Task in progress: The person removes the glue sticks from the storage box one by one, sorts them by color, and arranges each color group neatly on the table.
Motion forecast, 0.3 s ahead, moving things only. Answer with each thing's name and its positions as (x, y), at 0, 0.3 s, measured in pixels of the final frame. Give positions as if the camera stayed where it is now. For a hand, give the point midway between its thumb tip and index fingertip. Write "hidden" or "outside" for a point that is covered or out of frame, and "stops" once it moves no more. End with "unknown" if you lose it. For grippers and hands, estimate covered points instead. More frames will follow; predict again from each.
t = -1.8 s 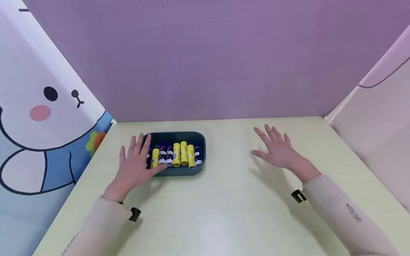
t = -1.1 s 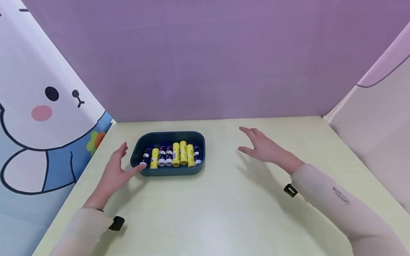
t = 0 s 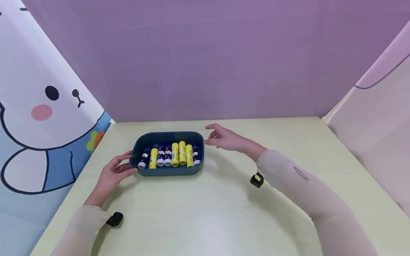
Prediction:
right hand: (204, 134) (193, 133)

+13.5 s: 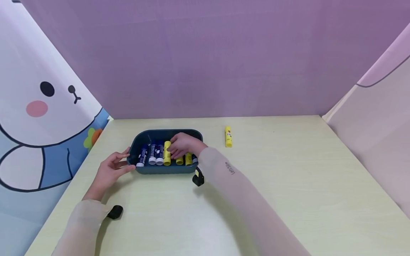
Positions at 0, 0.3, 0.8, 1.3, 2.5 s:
yellow glue stick: (167, 153) (164, 153) (164, 153) (163, 154) (166, 144)
right hand: (167, 146) (162, 148) (162, 153) (161, 152) (164, 139)

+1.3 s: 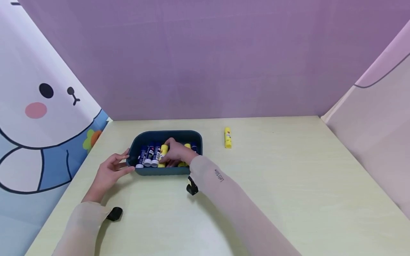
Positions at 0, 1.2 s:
yellow glue stick: (163, 155) (165, 145)
right hand: (160, 153) (164, 140)

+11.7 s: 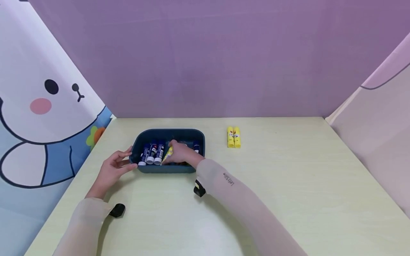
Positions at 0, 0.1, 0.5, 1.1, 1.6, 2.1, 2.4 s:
yellow glue stick: (168, 154) (168, 155) (171, 153) (171, 154) (174, 148) (179, 144) (183, 140)
right hand: (164, 154) (164, 154) (165, 156) (168, 154) (172, 147) (178, 141) (183, 137)

